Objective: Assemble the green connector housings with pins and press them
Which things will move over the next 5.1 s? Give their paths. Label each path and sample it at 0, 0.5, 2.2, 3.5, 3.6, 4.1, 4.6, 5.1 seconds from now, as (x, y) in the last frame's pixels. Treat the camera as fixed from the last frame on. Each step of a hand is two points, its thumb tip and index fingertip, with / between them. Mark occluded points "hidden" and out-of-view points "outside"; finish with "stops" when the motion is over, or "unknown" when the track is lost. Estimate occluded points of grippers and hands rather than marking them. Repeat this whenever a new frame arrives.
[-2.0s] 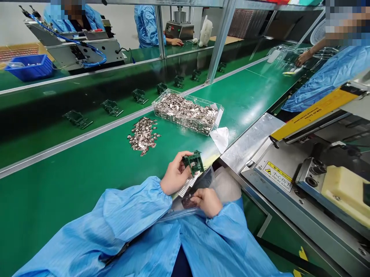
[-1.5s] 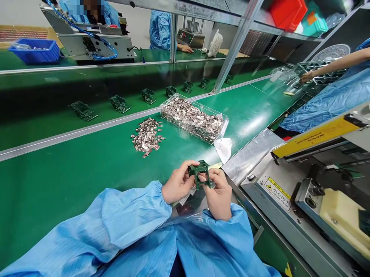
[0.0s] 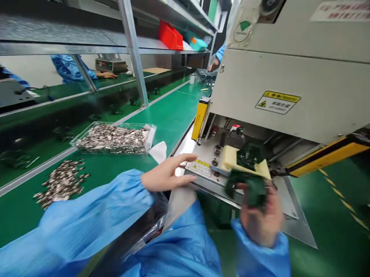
green connector housing: (247, 189) (269, 157) hidden hidden hidden hidden hidden hidden
green connector housing: (250, 156) (235, 150) outside outside stops
green connector housing: hidden hidden hidden outside outside outside (48, 242) (51, 242)
small metal contact: hidden hidden hidden (77, 219) (81, 221) (94, 236) hidden hidden
left hand: (197, 182)/(202, 160) (240, 160)/(233, 139) outside outside outside (45, 250)/(25, 229) (90, 238)/(87, 220) (88, 243)/(89, 220)
right hand: (249, 204)/(258, 179) (268, 165)/(280, 149) (143, 171)/(146, 168) (74, 221)/(88, 219) (79, 220)/(91, 222) (91, 231)/(99, 234) (90, 231)/(91, 237) (90, 229)/(92, 235)

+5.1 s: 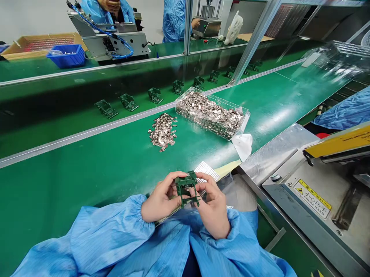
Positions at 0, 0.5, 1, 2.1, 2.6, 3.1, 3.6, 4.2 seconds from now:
green connector housing: (187, 189) (189, 189) (185, 189) (212, 169) (208, 168) (211, 172) (214, 175) outside
left hand: (189, 198)/(187, 177) (184, 194)/(186, 179) (184, 190)/(183, 179) (218, 173)/(210, 160) (213, 171)/(208, 160) (212, 176)/(211, 163) (210, 179)/(213, 167) outside
right hand: (192, 188)/(192, 193) (191, 188)/(191, 193) (189, 190)/(189, 193) (207, 188)/(204, 199) (200, 199)/(206, 209) (217, 177)/(215, 176) (216, 175)/(219, 178) unknown

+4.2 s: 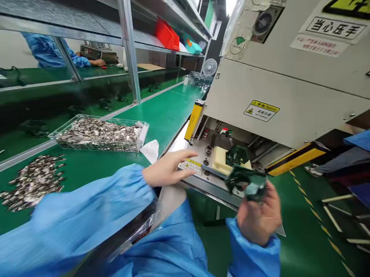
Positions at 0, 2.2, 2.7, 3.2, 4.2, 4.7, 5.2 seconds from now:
green connector housing: (237, 156) (170, 185) (118, 180) outside outside stops
green connector housing: (247, 183) (235, 156) stops
green connector housing: hidden hidden hidden hidden outside outside (36, 249)
left hand: (195, 173)/(201, 156) (168, 185)/(175, 172) (95, 198)/(107, 169) outside outside outside (39, 262)/(20, 244)
right hand: (249, 197)/(263, 181) (281, 203)/(274, 208) unknown

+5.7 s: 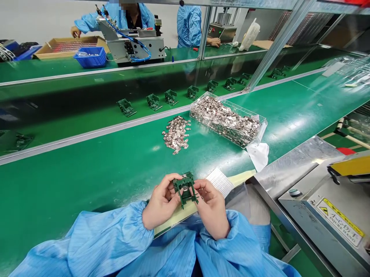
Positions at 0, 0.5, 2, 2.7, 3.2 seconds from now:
green connector housing: (186, 189) (190, 197) (230, 179) (231, 183) (262, 215)
left hand: (183, 191)/(182, 180) (189, 196)/(186, 184) (230, 181)/(226, 170) (226, 185)/(228, 174) (251, 213)/(256, 197)
right hand: (190, 189)/(191, 190) (193, 196)/(196, 197) (225, 205)/(224, 209) (232, 183)/(232, 187) (270, 237)/(291, 205)

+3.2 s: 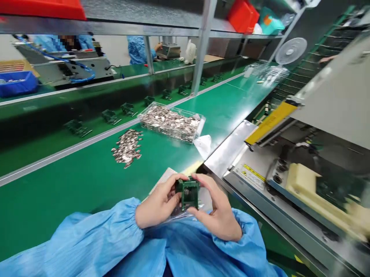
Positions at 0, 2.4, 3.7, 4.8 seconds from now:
green connector housing: (335, 187) (89, 141) (63, 135) (63, 135)
green connector housing: hidden outside outside (123, 184)
left hand: (183, 195)/(189, 180) (84, 146)/(74, 136) (44, 169)/(36, 168) (145, 192)/(135, 175)
right hand: (193, 208)/(199, 176) (207, 164)/(208, 160) unknown

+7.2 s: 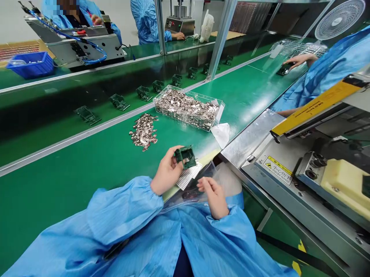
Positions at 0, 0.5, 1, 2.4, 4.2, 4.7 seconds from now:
green connector housing: hidden hidden hidden outside (269, 180) (253, 170)
green connector housing: (185, 157) (191, 159) (187, 156) (193, 165) outside hidden
left hand: (190, 160)/(184, 149) (193, 161)/(190, 151) (191, 158)/(186, 149) (189, 169)/(191, 155) (249, 190)/(261, 173) (247, 180)/(255, 163)
right hand: (202, 176)/(198, 181) (191, 181)/(188, 191) (189, 189)/(190, 196) (196, 178)/(202, 152) unknown

